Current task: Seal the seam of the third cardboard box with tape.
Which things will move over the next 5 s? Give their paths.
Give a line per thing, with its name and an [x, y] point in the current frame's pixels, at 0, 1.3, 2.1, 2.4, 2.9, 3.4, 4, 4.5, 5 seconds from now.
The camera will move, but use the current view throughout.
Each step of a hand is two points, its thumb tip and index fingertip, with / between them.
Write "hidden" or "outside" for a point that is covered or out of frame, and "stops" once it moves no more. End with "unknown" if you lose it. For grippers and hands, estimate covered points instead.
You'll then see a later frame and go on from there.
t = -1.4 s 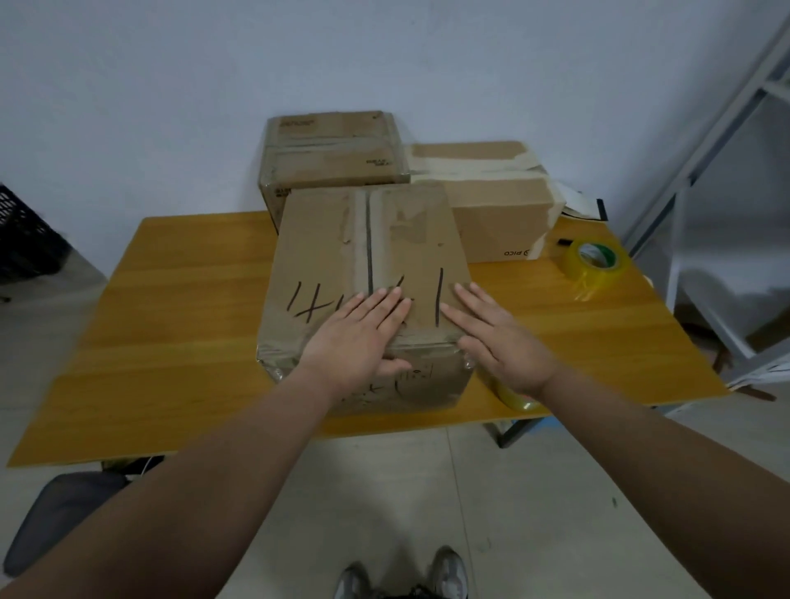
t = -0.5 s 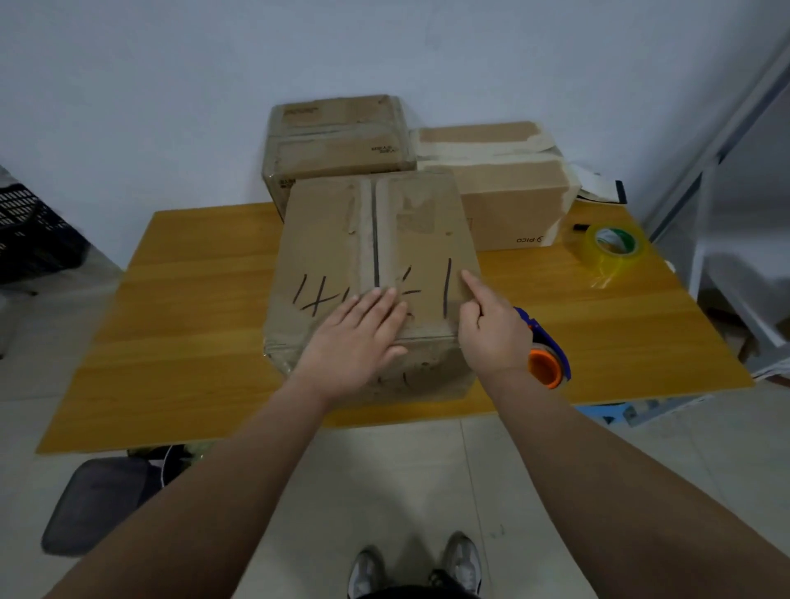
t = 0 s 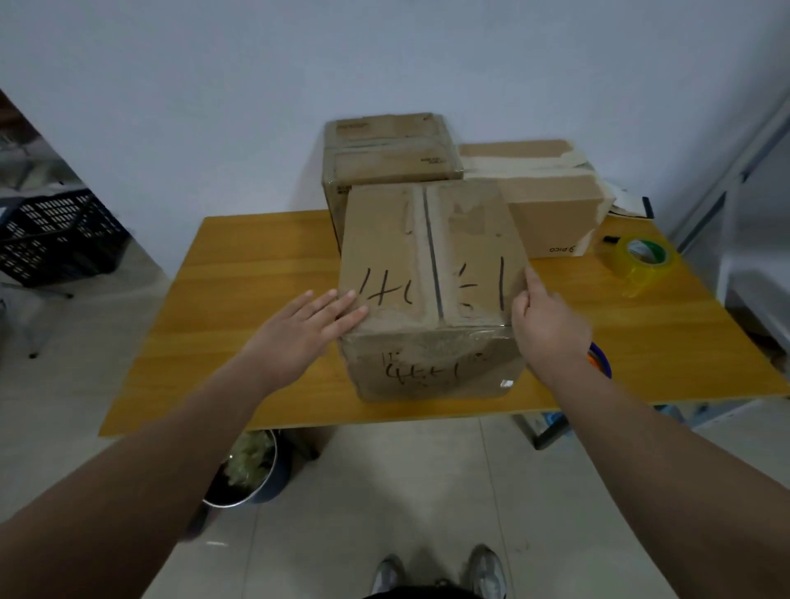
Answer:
cardboard box with black handwriting: [432, 284] [386, 299] [405, 321] [444, 293] stops
blue and orange tape dispenser: [592, 361] [592, 361] [592, 361] [583, 353] [561, 367] [632, 237] [450, 327] [452, 341] [445, 334]
left hand: [326, 342]/[361, 299] [313, 384]/[318, 335] [479, 411]/[480, 348] [523, 361]/[519, 306] [522, 355]/[518, 310] [508, 251]/[521, 278] [385, 302]/[389, 318] [309, 336]/[284, 371] [320, 337]/[297, 354]
right hand: [528, 290]/[535, 262] [446, 310]/[517, 333] [492, 306]/[493, 288] [582, 326]/[575, 327] [579, 368]/[580, 353] [625, 259]/[657, 208] [440, 364]/[435, 269] [456, 354]/[437, 291] [449, 345]/[423, 301]

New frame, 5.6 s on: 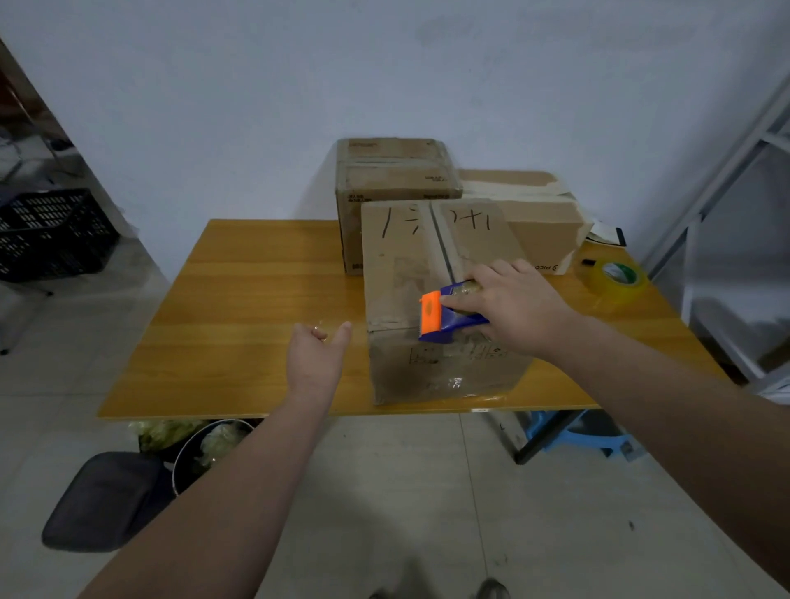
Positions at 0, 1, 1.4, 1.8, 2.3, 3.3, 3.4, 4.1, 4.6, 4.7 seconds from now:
blue and orange tape dispenser: [456, 314] [458, 317] [457, 315] [457, 314] [455, 314] [451, 311] [451, 311] [559, 305] [564, 303] [565, 303]
left hand: [343, 320]/[322, 337] [355, 335]/[354, 370] [360, 331]/[353, 362] [342, 308]/[347, 312] [365, 344]/[355, 320] [392, 341]/[404, 310] [394, 350]/[404, 306] [374, 338]/[399, 297] [427, 339]/[433, 290] [458, 342]/[468, 291]
right hand: [459, 324]/[435, 288] [459, 323]/[437, 287] [457, 323]/[436, 286] [456, 324]/[436, 288] [456, 325]/[436, 287] [455, 322]/[433, 287] [455, 323]/[432, 287] [545, 325]/[511, 285] [539, 315]/[504, 286] [541, 316]/[505, 287]

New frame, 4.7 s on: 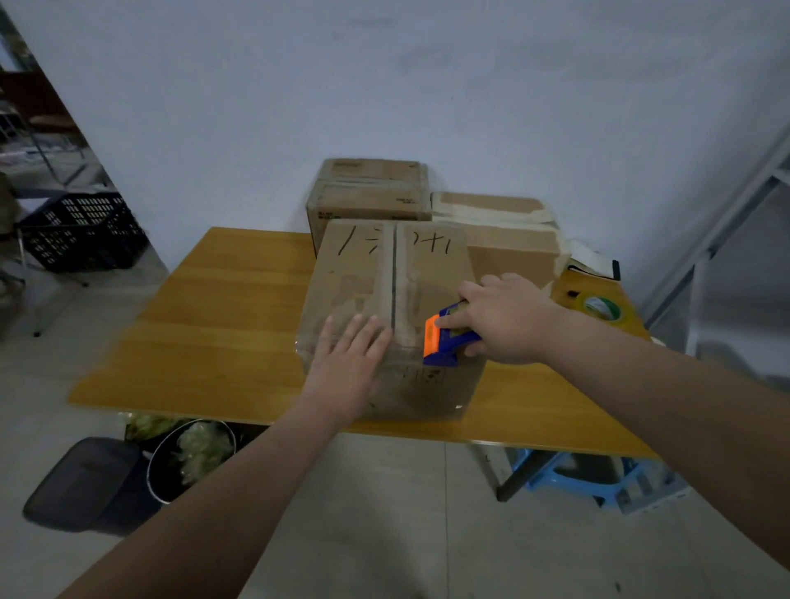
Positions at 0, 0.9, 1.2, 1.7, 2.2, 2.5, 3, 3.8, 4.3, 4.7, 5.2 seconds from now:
blue and orange tape dispenser: [456, 335] [554, 337] [558, 339] [601, 341] [567, 357] [599, 364] [555, 385] [522, 390] [527, 394] stops
left hand: [377, 365]/[391, 314] [420, 369]/[415, 317] [484, 371]/[482, 318] [490, 361]/[486, 317] [489, 356]/[482, 325] [494, 353]/[489, 318] [490, 356]/[483, 322] [489, 360]/[479, 329] [494, 365]/[478, 332] [463, 364]/[461, 317] [465, 364]/[463, 312]
right hand: [455, 346]/[425, 313] [544, 350]/[514, 308] [544, 345]/[516, 307] [595, 359]/[563, 318] [557, 371]/[529, 336] [600, 388]/[578, 345] [541, 390]/[529, 371] [508, 374]/[521, 377] [499, 342]/[490, 349] [484, 358]/[489, 354] [500, 381]/[496, 350]

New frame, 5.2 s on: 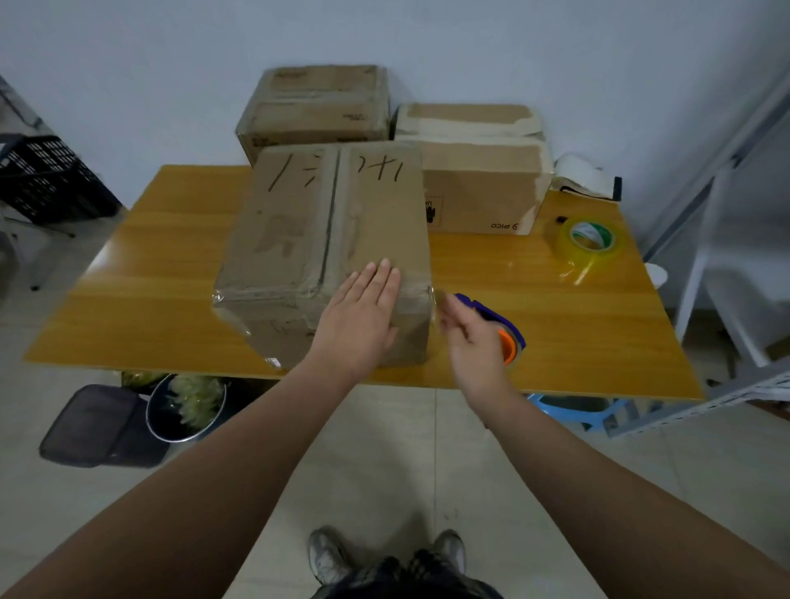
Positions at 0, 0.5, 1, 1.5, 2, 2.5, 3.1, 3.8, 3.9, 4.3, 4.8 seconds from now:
left hand: [401, 312]/[397, 253] [402, 315]/[398, 254] [402, 325]/[414, 262] [408, 332]/[409, 262] [333, 326]/[345, 275] [230, 324]/[227, 287] [253, 301]/[273, 267] [290, 289]/[303, 256] [326, 288]/[340, 249] [347, 303]/[354, 248] [350, 300]/[351, 250]
right hand: [446, 328]/[444, 294] [419, 316]/[431, 307] [408, 309]/[435, 294] [410, 310]/[412, 266] [422, 332]/[416, 269] [375, 330]/[408, 266] [260, 274]/[286, 240] [304, 278]/[317, 238] [343, 263]/[350, 230] [362, 298]/[379, 257] [404, 319]/[401, 256]

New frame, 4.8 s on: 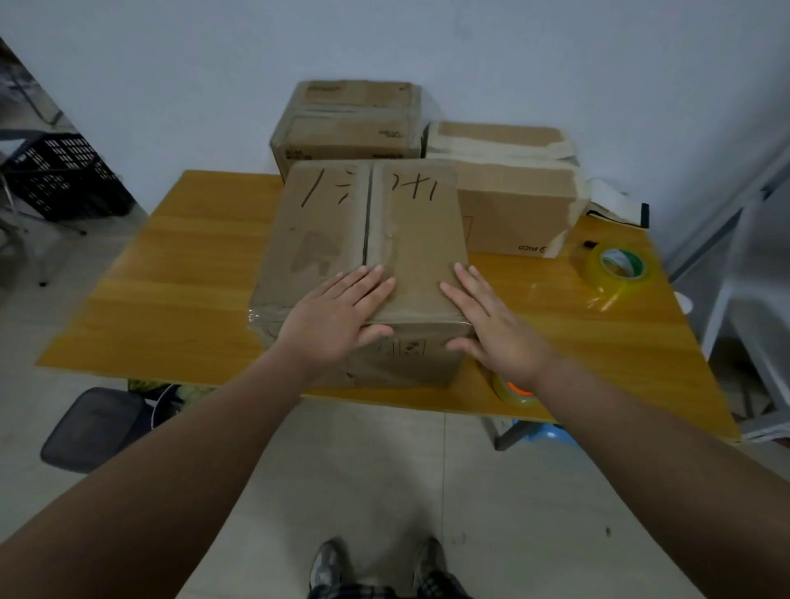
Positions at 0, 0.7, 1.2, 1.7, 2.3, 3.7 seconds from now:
cardboard box with black handwriting: [365, 269] [365, 269] [361, 274] [260, 300] [267, 285] [177, 154]
left hand: [393, 325]/[391, 272] [387, 328]/[391, 292] [255, 334]/[284, 293] [270, 420]/[296, 368] [168, 306]/[174, 261] [214, 189]/[215, 158]
right hand: [443, 346]/[442, 280] [468, 279]/[461, 254] [465, 288]/[488, 260] [335, 345]/[383, 318] [350, 308]/[378, 285] [259, 188]/[269, 178]

